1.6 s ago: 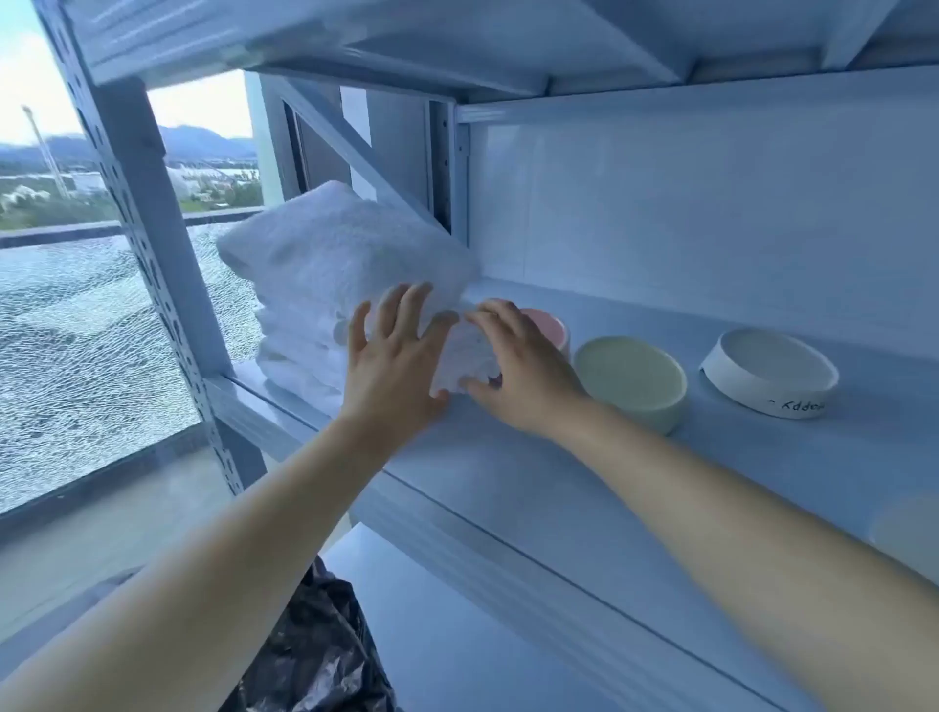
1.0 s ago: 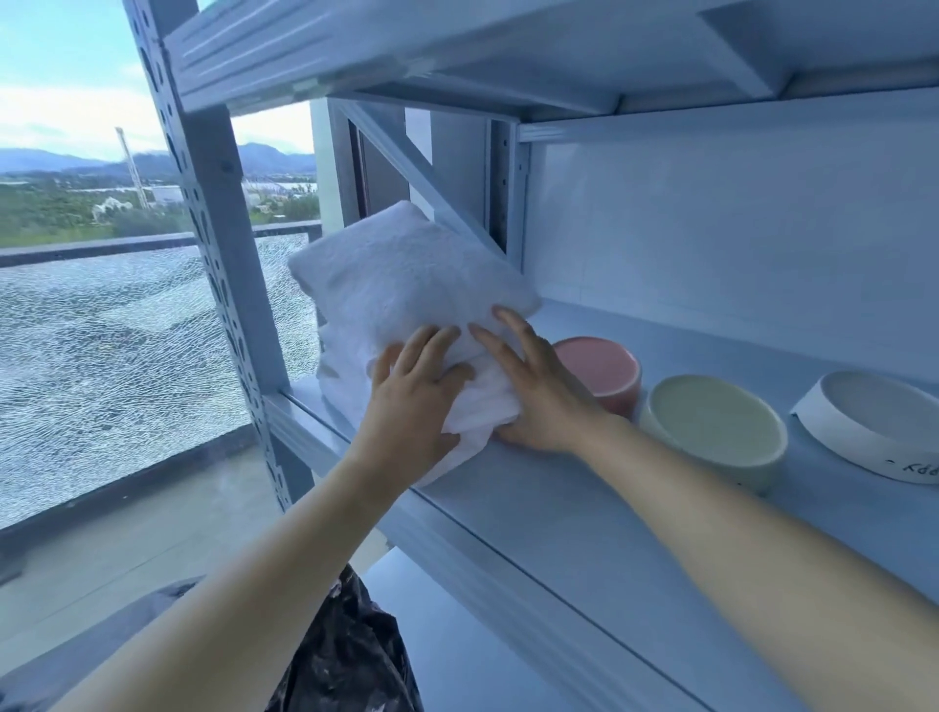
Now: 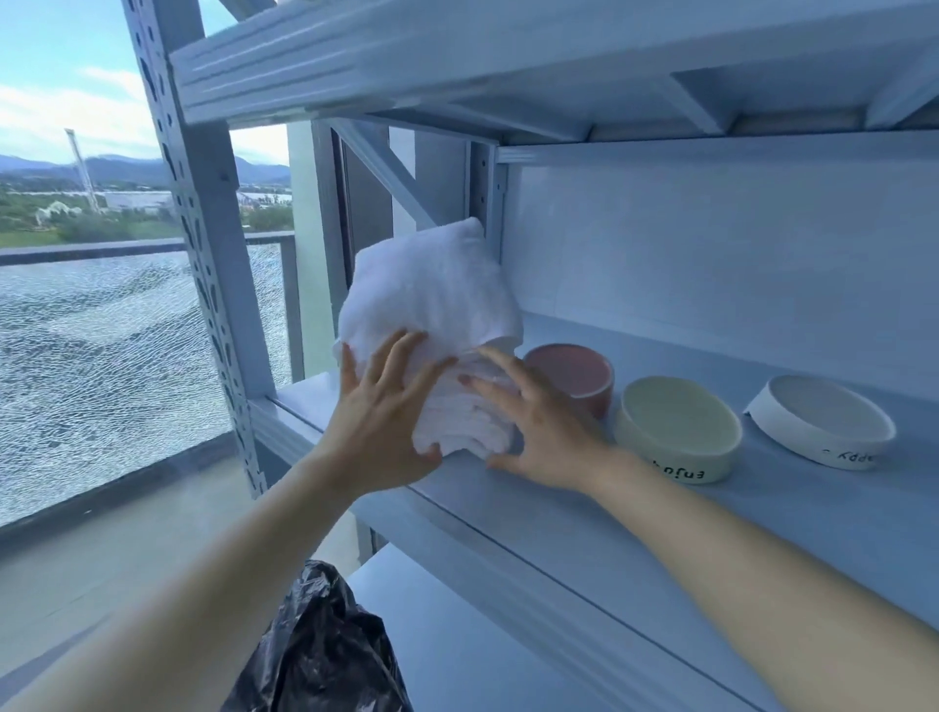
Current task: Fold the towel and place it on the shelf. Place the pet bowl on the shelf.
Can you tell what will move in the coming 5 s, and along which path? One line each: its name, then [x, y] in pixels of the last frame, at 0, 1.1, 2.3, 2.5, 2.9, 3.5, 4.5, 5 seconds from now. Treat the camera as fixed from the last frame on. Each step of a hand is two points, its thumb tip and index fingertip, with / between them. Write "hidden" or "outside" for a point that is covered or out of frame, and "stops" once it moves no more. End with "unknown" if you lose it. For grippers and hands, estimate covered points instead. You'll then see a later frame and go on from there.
stack of folded white towels: [430, 338] [406, 338] [403, 336] [401, 338] [399, 336] [400, 346] stops
left hand: [432, 449]/[446, 357] [444, 401]/[444, 320] [409, 349]/[434, 299] [375, 360]/[434, 303] [384, 371]/[425, 343] [562, 436]/[571, 388] [650, 467]/[658, 409] [653, 452]/[671, 410]
right hand: [483, 458]/[463, 373] [466, 419]/[468, 332] [464, 419]/[472, 335] [467, 421]/[473, 339] [478, 420]/[486, 342] [601, 444]/[598, 398] [678, 464]/[685, 411] [681, 471]/[691, 417]

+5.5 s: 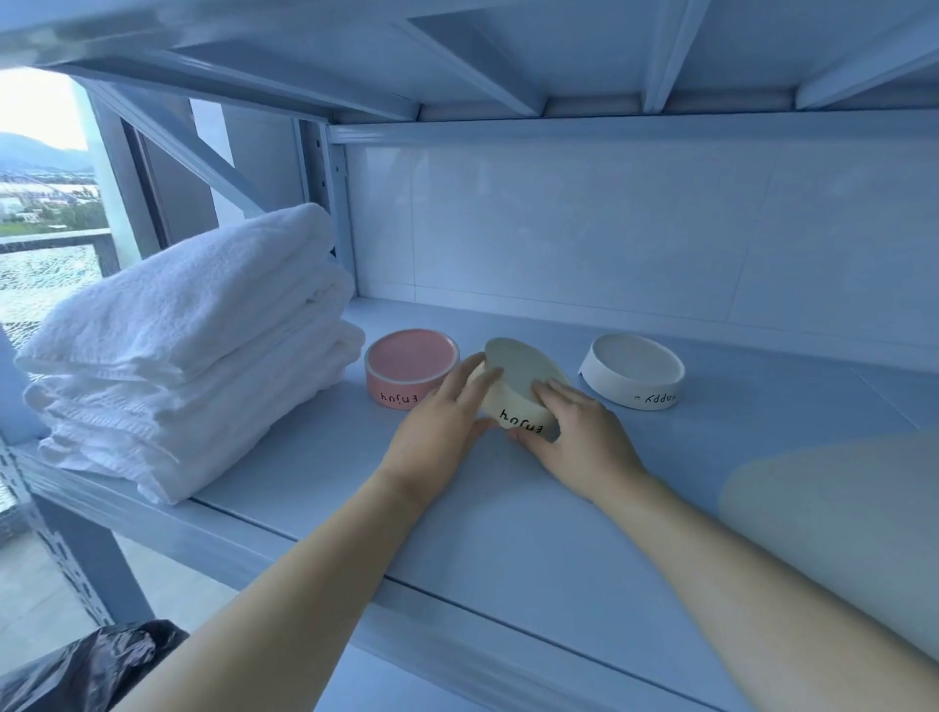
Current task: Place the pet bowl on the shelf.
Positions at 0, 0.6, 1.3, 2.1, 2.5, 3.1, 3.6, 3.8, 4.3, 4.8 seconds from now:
pink cat-ear bowl: [411, 367] [411, 367] [411, 367] [411, 367] [413, 367] [425, 397] [427, 391] [432, 384] [435, 380] [450, 383]
left hand: [494, 416]/[497, 361] [519, 361]/[483, 345] [509, 435]/[529, 409] [467, 412]/[468, 368] [421, 408]/[422, 366] [454, 448]/[391, 365] [461, 443]/[388, 346] [457, 433]/[406, 332] [462, 370]/[419, 291] [451, 427]/[478, 388]
right hand: [510, 429]/[534, 384] [525, 405]/[545, 369] [543, 424]/[545, 395] [540, 407]/[549, 416] [502, 409]/[507, 403] [463, 439]/[455, 392] [476, 433]/[457, 396] [467, 434]/[445, 396] [501, 401]/[495, 366] [497, 418]/[487, 371]

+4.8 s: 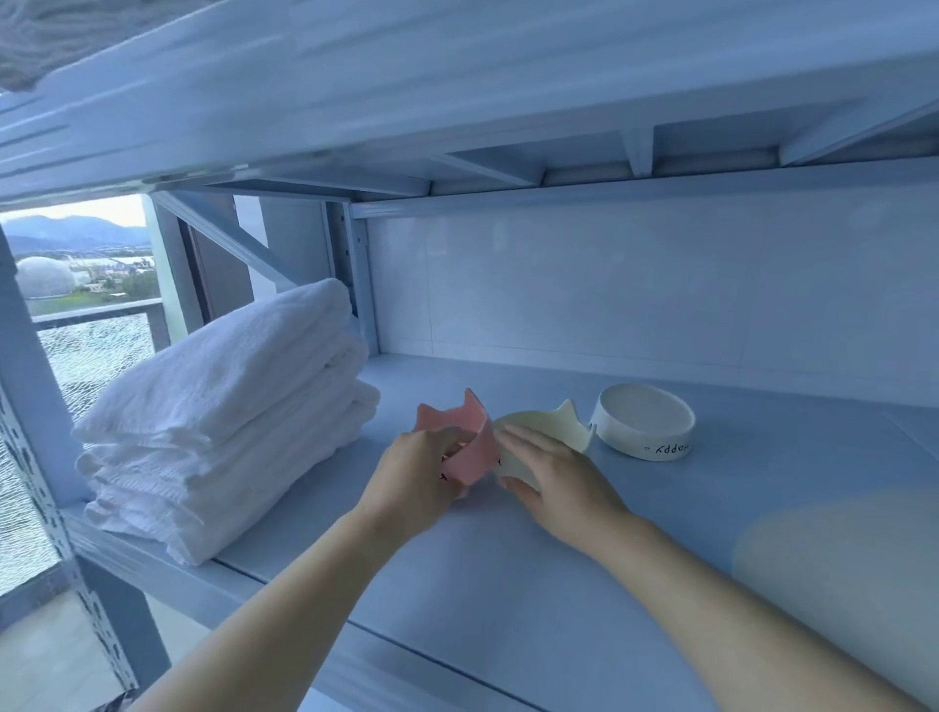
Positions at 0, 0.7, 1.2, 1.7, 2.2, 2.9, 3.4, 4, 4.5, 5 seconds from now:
pink cat-ear bowl: [456, 440] [438, 453] [458, 462] stops
white 'Happy' pet bowl: [644, 420] [644, 420] [644, 420] [647, 417] [676, 443] [674, 448] [661, 446] [689, 416] [697, 421] [657, 420]
left hand: [457, 485]/[483, 445] [459, 477]/[476, 446] [618, 423]/[618, 397] [602, 450]/[609, 423] [616, 457]/[627, 429] [636, 483]/[642, 435] [643, 466]/[652, 429] [632, 442]/[637, 396] [737, 498]/[728, 483] [647, 458]/[631, 465]
right hand: [502, 474]/[492, 428] [527, 466]/[514, 442] [663, 435]/[651, 416] [648, 456]/[639, 421] [669, 476]/[670, 450] [680, 489]/[680, 460] [677, 491]/[678, 446] [703, 419]/[707, 370] [706, 404]/[717, 360] [695, 445]/[678, 387]

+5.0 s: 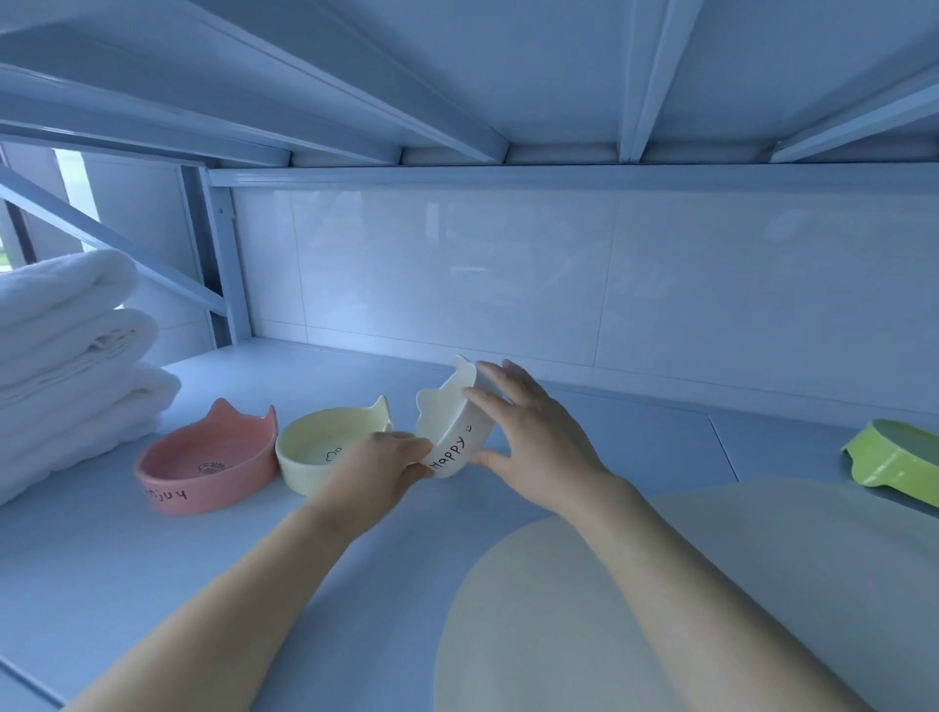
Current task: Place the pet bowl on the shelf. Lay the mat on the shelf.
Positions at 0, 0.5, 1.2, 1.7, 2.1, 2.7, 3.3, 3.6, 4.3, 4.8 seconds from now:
white 'Happy' pet bowl: [455, 420] [472, 450] [476, 439] stops
cream oval mats: [712, 602] [712, 602] [712, 602] outside outside outside outside outside outside outside
left hand: [430, 460]/[416, 468] [441, 464]/[457, 459] [516, 517]/[540, 496] outside/[709, 623] outside/[742, 693] outside outside outside outside outside
right hand: [467, 449]/[460, 386] [486, 492]/[490, 466] [642, 548]/[641, 512] [736, 697]/[723, 613] outside outside outside outside outside outside

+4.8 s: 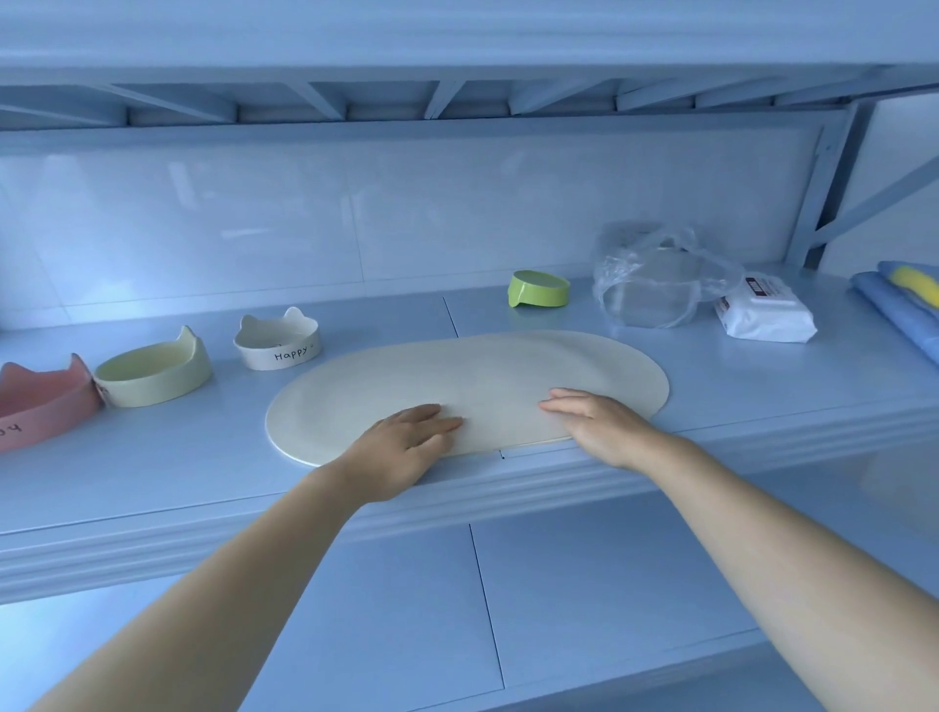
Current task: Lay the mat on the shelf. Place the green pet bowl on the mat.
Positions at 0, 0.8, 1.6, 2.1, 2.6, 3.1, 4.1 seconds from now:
cream oval mats: [469, 395] [456, 401] [487, 381] stops
lime green pet bowl: [538, 289] [538, 289] [538, 289] [536, 288] [526, 287] [501, 283] [481, 292]
left hand: [447, 433]/[464, 417] [504, 361]/[503, 349] [525, 325]/[513, 319] [501, 313]/[498, 302] [494, 315]/[493, 295] [479, 288]/[473, 263] [448, 275]/[454, 256]
right hand: [559, 415]/[535, 405] [524, 361]/[520, 346] [545, 306]/[532, 303] [535, 301]/[525, 278] [533, 297]/[530, 280] [511, 287]/[508, 265] [521, 298]/[503, 300]

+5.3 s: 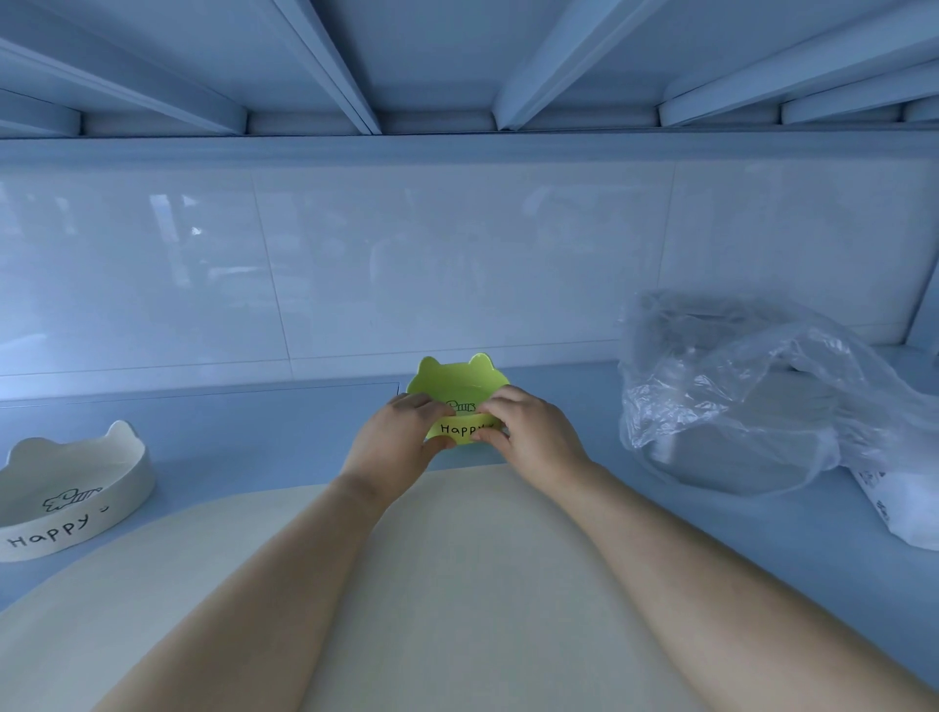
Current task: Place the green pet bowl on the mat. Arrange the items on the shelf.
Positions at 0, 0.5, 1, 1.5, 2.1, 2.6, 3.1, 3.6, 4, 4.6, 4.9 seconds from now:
white pack of wipes: [905, 490] [905, 490] [905, 490] [905, 490] [905, 490] [905, 490] [905, 490] [905, 490] [915, 457] outside outside
left hand: [450, 434]/[451, 408] [447, 439]/[460, 420] [454, 443]/[456, 408] [499, 439]/[504, 409] [690, 420]/[697, 353] [752, 403]/[730, 364] [733, 405]/[719, 365] [760, 423]/[728, 337] [776, 446]/[774, 352] [756, 462]/[769, 366] [765, 485]/[781, 381]
right hand: [471, 427]/[477, 412] [473, 437]/[474, 419] [475, 445]/[472, 411] [562, 465]/[546, 412] [759, 446]/[758, 357] [811, 425]/[785, 361] [789, 426]/[769, 364] [874, 433]/[865, 357] [894, 504]/[882, 455] outside outside

